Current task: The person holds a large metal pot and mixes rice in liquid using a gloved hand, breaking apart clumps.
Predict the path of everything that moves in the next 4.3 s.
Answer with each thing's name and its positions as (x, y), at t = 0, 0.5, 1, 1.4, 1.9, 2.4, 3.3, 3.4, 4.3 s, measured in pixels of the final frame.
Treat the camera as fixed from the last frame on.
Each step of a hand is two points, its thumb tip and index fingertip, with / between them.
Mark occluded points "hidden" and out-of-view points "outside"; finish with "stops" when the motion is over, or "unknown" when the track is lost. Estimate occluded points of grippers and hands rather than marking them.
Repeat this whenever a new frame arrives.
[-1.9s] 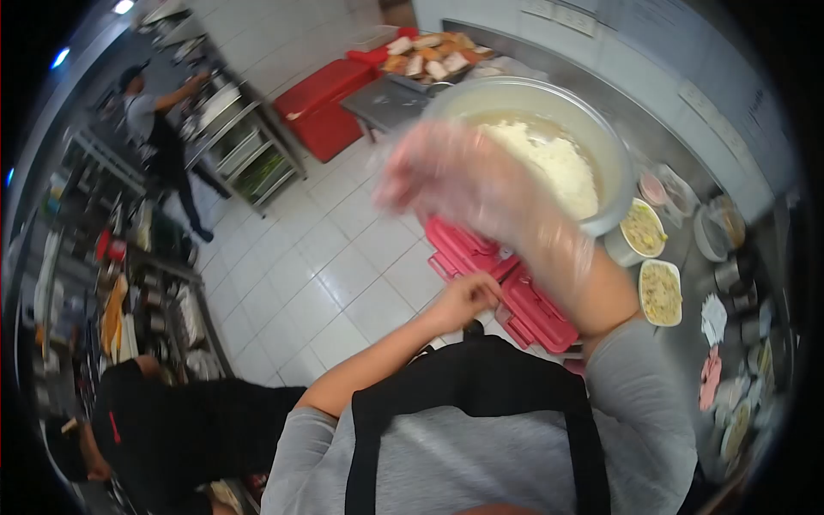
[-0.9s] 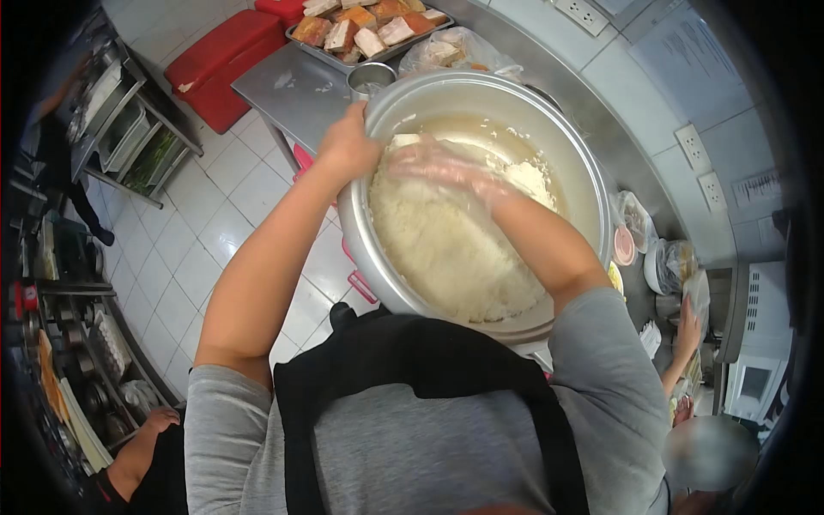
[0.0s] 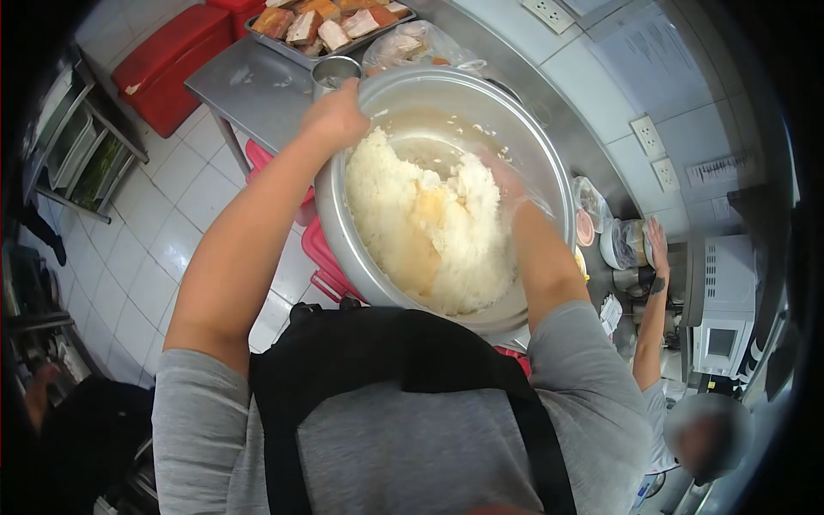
large metal pot of rice: (445, 198) (449, 205) (452, 215) (467, 220) (515, 232) (505, 211) (485, 213) (482, 212) (509, 157)
right hand: (481, 148)/(463, 161) (475, 275)/(463, 224) (484, 184)/(498, 160) (490, 147)/(510, 136) (484, 184)/(483, 160) (498, 166)/(497, 160) (457, 213)/(452, 176) (480, 172)/(490, 147) (429, 156)/(441, 126)

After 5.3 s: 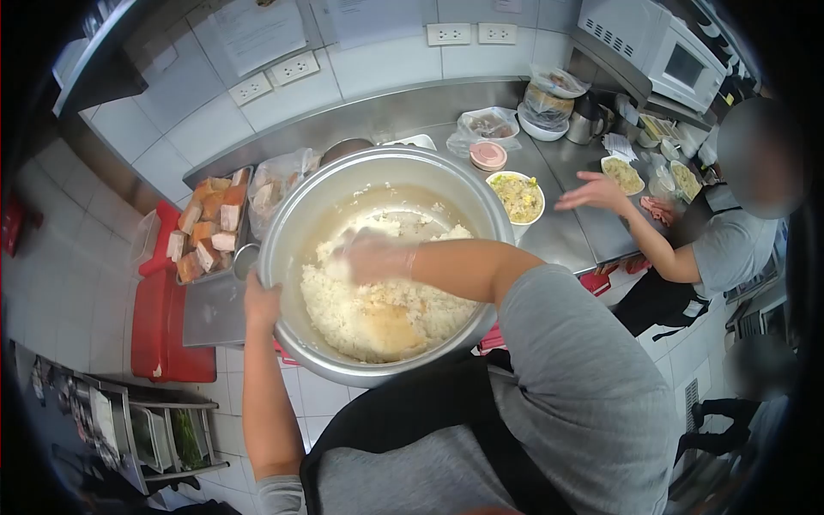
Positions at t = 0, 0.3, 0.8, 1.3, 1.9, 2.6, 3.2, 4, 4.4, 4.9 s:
large metal pot of rice: (385, 264) (384, 262) (386, 262) (387, 261) (384, 257) (386, 256) (384, 258) (368, 263) (365, 260) (372, 256)
left hand: (276, 284)/(256, 267) (276, 284)/(257, 267) (277, 281)/(257, 265) (282, 275)/(259, 256) (280, 271)/(259, 252) (283, 269)/(258, 251) (283, 272)/(262, 252) stops
right hand: (356, 286)/(334, 265) (380, 212)/(371, 193) (363, 196)/(342, 186) (372, 242)/(344, 222) (382, 217)/(374, 196) (402, 220)/(392, 213) (401, 208)/(388, 188) (404, 206)/(403, 200) (410, 235)/(409, 229) (369, 178)/(383, 184)

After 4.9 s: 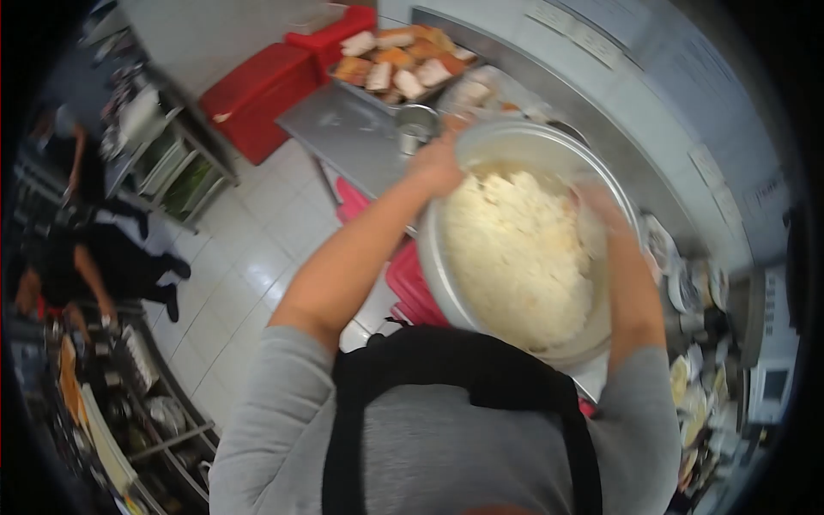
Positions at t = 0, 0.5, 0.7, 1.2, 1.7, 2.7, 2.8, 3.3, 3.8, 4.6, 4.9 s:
left hand: (459, 170)/(449, 139) (459, 172)/(453, 143) (459, 173)/(456, 144) (460, 175)/(457, 148) (458, 172)/(459, 145) (461, 169)/(458, 134) (462, 171)/(458, 135) (464, 172)/(459, 135) (462, 172)/(459, 136) (458, 178)/(456, 145) (470, 178)/(478, 142)
right hand: (573, 183)/(575, 198) (505, 253)/(492, 222) (557, 218)/(553, 216) (501, 226)/(498, 216) (536, 237)/(535, 213) (527, 230)/(534, 226) (542, 232)/(550, 231) (557, 213)/(561, 216) (552, 225)/(554, 227) (550, 221)/(552, 221) (512, 277)/(514, 271)

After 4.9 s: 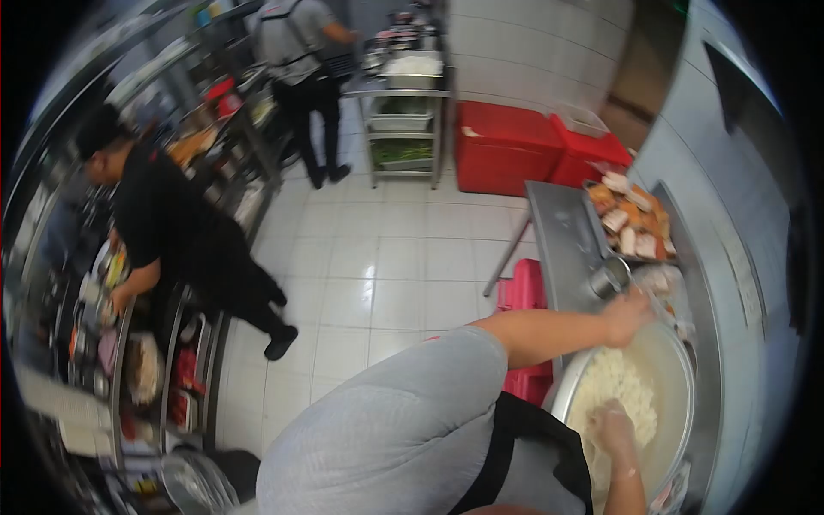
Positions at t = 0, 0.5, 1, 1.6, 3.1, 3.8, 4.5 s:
large metal pot of rice: (623, 412) (619, 398) (624, 396) (627, 395) (624, 430) (620, 443) (617, 449)
left hand: (628, 338)/(649, 319) (589, 398)/(605, 390) (591, 396)/(608, 388) (605, 436)/(615, 407) (607, 388)/(625, 383) (603, 361)/(627, 325) (613, 337)/(616, 311)
right hand: (594, 423)/(598, 421) (649, 404)/(651, 401) (624, 404)/(623, 401) (649, 383)/(672, 370) (624, 493)/(636, 487) (611, 486)/(611, 490) outside

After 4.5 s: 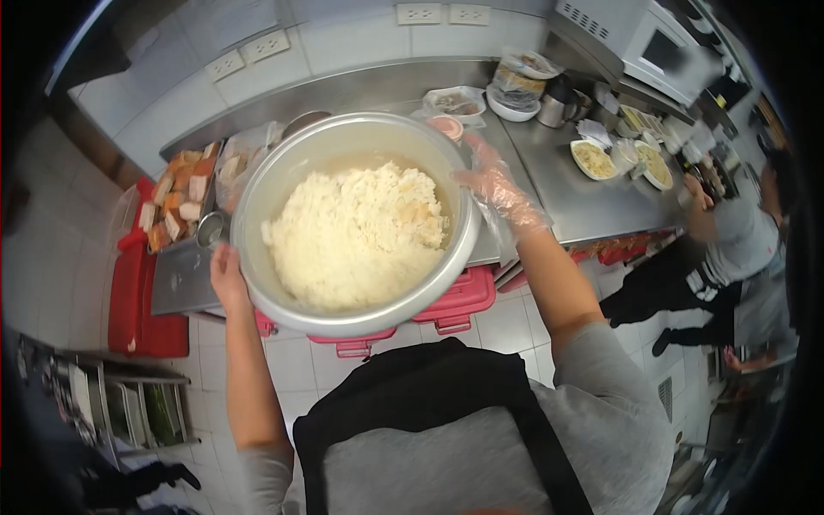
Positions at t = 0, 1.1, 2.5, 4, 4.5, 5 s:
large metal pot of rice: (355, 225) (319, 215) stops
left hand: (238, 256)/(221, 249) (247, 236)/(226, 226) (245, 233)/(225, 228) (236, 230)/(224, 224) stops
right hand: (456, 172)/(468, 135) (340, 174)/(344, 170) (317, 231)/(278, 217) (276, 231)/(268, 207) (328, 243)/(298, 242) (296, 226)/(297, 219)

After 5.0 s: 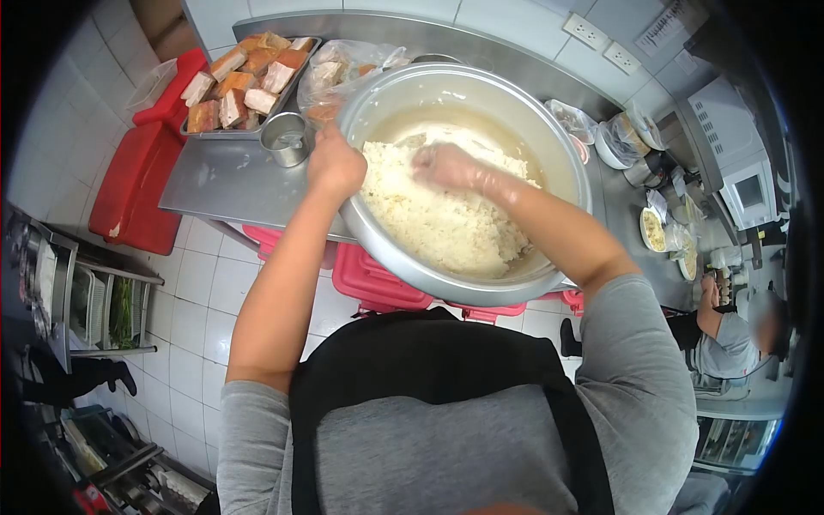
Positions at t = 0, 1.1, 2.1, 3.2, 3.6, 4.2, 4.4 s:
right hand: (417, 177)/(415, 168) (455, 165)/(458, 167) (443, 155)/(436, 155) (456, 159)/(462, 158) (450, 205)/(450, 207) (434, 173)/(436, 169) (458, 175)/(459, 177)

